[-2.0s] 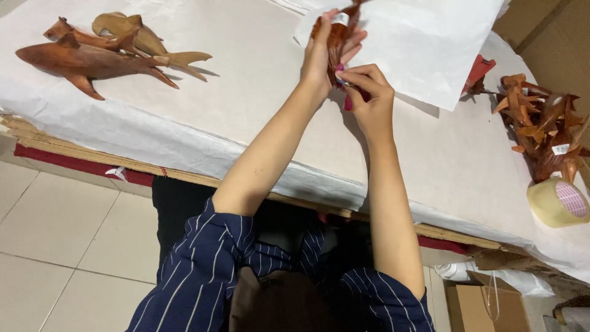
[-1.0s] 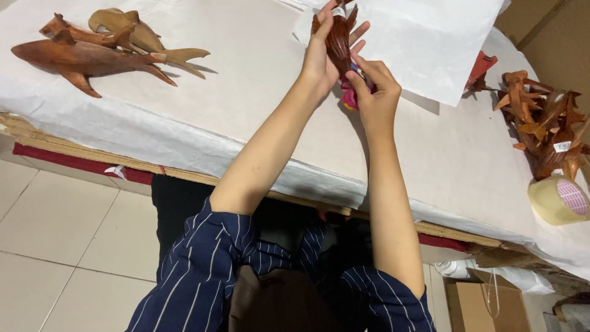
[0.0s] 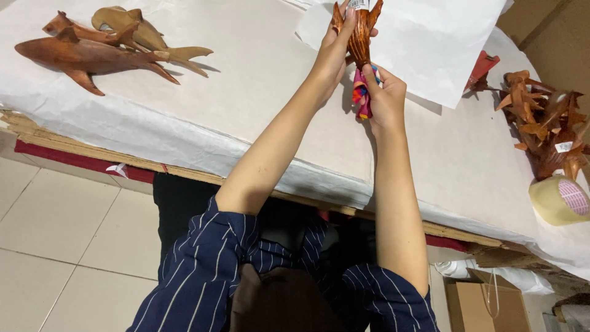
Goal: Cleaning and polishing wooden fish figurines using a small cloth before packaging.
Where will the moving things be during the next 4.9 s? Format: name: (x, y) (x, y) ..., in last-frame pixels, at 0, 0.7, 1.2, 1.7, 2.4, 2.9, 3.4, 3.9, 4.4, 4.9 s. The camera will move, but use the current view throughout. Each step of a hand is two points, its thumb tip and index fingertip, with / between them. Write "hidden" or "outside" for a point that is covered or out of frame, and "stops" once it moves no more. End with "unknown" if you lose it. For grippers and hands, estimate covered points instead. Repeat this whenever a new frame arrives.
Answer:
glossy wooden whale figurine with barcode sticker: (360, 32) (380, 40) (372, 34) (389, 46) (386, 49) (386, 49) (389, 70) (378, 39) (386, 69) (384, 53)
small pink multicolored cloth: (362, 92) (353, 90) (360, 79) (384, 80) (375, 81) (370, 87) (420, 75) (373, 74) (417, 71) (397, 68)
left hand: (352, 12)/outside (375, 31)/(380, 8) (370, 28)/(375, 7) (385, 49)/(394, 35) (380, 39)/(389, 31) (387, 44)/(392, 33) (391, 67)/(399, 57) (368, 27)/(374, 35) (390, 58)/(392, 59) (382, 40)/(375, 58)
right hand: (365, 63)/(357, 66) (369, 73)/(368, 52) (379, 67)/(388, 49) (404, 65)/(415, 55) (394, 65)/(391, 49) (373, 82)/(373, 72) (431, 66)/(430, 65) (380, 62)/(384, 51) (428, 60)/(436, 58) (404, 57)/(412, 54)

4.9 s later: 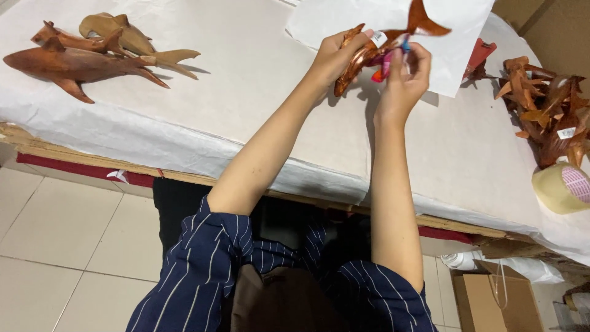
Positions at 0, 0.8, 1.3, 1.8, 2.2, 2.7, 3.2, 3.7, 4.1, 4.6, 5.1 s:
glossy wooden whale figurine with barcode sticker: (376, 46) (383, 56) (390, 75) (380, 45) (385, 65) (381, 57) (384, 57) (378, 56) (378, 58) (379, 56) (376, 54)
small pink multicolored cloth: (390, 61) (419, 71) (426, 55) (410, 59) (447, 60) (435, 60) (428, 67) (440, 81) (415, 37) (434, 72) (397, 50)
left hand: (373, 32)/(367, 51) (376, 39)/(377, 60) (386, 57)/(381, 75) (370, 29)/(373, 45) (379, 49)/(382, 70) (374, 39)/(372, 56) (377, 40)/(382, 37) (375, 40)/(359, 57) (377, 39)/(377, 50) (374, 35)/(381, 48) (369, 36)/(373, 47)
right hand: (396, 48)/(405, 46) (429, 63)/(442, 59) (422, 84)/(443, 65) (423, 55)/(433, 46) (439, 73)/(463, 60) (446, 66)/(462, 60) (439, 69)/(444, 61) (447, 75)/(450, 78) (408, 63)/(421, 34) (443, 72)/(438, 62) (413, 51)/(399, 46)

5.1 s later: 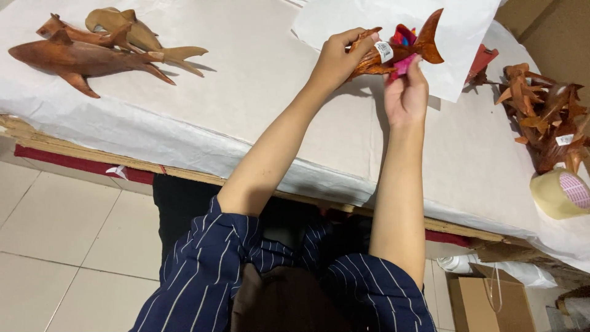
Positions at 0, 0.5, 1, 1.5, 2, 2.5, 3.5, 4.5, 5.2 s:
glossy wooden whale figurine with barcode sticker: (383, 54) (387, 60) (385, 61) (379, 57) (382, 20) (332, 23) (330, 21) (322, 28) (359, 36)
small pink multicolored cloth: (402, 52) (416, 74) (420, 79) (424, 76) (408, 77) (372, 85) (358, 80) (378, 75) (343, 88)
left hand: (376, 36)/(379, 48) (385, 43)/(390, 49) (384, 43)/(385, 53) (376, 37)/(371, 55) (343, 5)/(351, 2) outside outside/(334, 2) outside/(330, 13) (376, 27)/(370, 29)
right hand: (418, 53)/(405, 47) (437, 55)/(429, 61) (444, 60)/(437, 62) (449, 57)/(438, 55) (420, 67)/(420, 68) (381, 72)/(374, 70) (363, 60)/(349, 72) (383, 55)/(376, 66) (341, 76)/(340, 82)

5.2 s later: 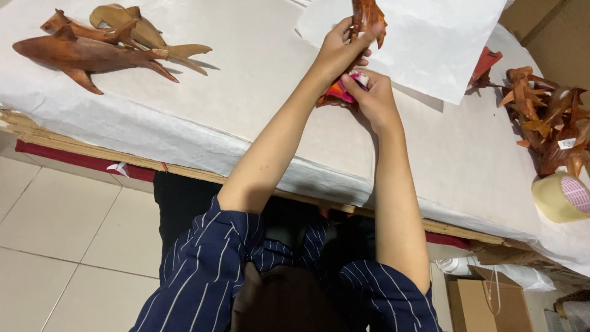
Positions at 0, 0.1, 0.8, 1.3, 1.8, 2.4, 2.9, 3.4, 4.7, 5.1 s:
glossy wooden whale figurine with barcode sticker: (361, 35) (356, 38) (337, 22) (326, 26) (327, 24) (340, 25) (356, 43) (349, 29) (349, 37) (339, 38)
small pink multicolored cloth: (345, 88) (351, 82) (360, 71) (350, 78) (369, 60) (381, 66) (368, 65) (355, 70) (349, 71) (377, 53)
left hand: (379, 26)/(373, 28) (375, 32)/(366, 23) (342, 2)/(343, 7) outside/(313, 3) outside/(306, 4) (346, 2)/(332, 10) (367, 19)/(373, 22) (360, 16)/outside (347, 11)/(359, 13) (335, 5)/(350, 2)
right hand: (343, 75)/(342, 82) (349, 67)/(348, 84) (361, 58)/(354, 68) (347, 83)/(337, 70) (396, 57)/(382, 47) (378, 60)/(375, 59) (371, 62)/(367, 46) (348, 72)/(344, 77) (347, 71)/(348, 69) (375, 59)/(384, 45)

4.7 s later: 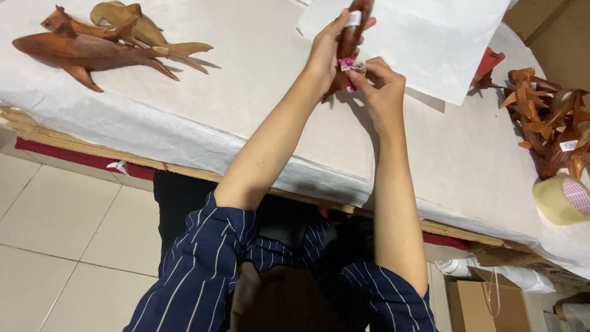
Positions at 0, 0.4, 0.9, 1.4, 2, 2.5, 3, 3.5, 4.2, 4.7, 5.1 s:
glossy wooden whale figurine with barcode sticker: (350, 37) (340, 37) (315, 26) (340, 33) (356, 44) (380, 54) (371, 39) (369, 34) (377, 41) (394, 41) (397, 51)
small pink multicolored cloth: (350, 70) (379, 53) (328, 81) (356, 55) (372, 53) (419, 46) (384, 44) (404, 39) (402, 45) (417, 45) (435, 48)
left hand: (349, 10)/(361, 12) (337, 4)/(352, 1) outside outside/(355, 4) (358, 10)/(367, 11) (393, 37)/(395, 22) (384, 26)/outside (378, 21)/outside (391, 31)/outside (401, 48)/(413, 15) (397, 62)/(421, 40)
right hand: (349, 70)/(349, 68) (377, 58)/(386, 44) (328, 88)/(326, 75) (354, 65)/(359, 49) (371, 55)/(375, 50) (413, 55)/(427, 39) (381, 54)/(381, 45) (408, 54)/(417, 34) (409, 61)/(407, 38) (417, 58)/(432, 40) (435, 60)/(453, 44)

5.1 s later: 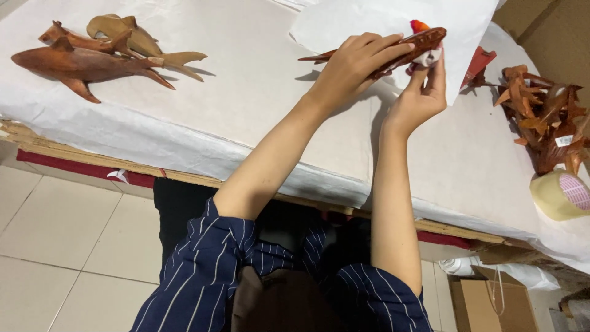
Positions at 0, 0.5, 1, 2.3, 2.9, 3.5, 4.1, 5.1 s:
glossy wooden whale figurine with barcode sticker: (387, 55) (372, 44) (373, 53) (367, 75) (333, 47) (354, 54) (350, 57) (359, 56)
small pink multicolored cloth: (425, 51) (426, 46) (428, 56) (417, 57) (337, 69) (406, 49) (350, 77) (401, 59)
left hand: (388, 65)/(410, 44) (362, 52)/(386, 30) (365, 58)/(392, 50) (379, 46)/(386, 54) (333, 21)/(332, 10) (352, 33)/(368, 36) (348, 36)/(353, 45) (369, 40)/(361, 23)
right hand: (425, 62)/(442, 46) (422, 62)/(442, 45) (430, 59)/(428, 53) (419, 58)/(427, 50) (338, 74)/(335, 64) (404, 58)/(420, 43) (365, 82)/(352, 84) (406, 65)/(396, 57)

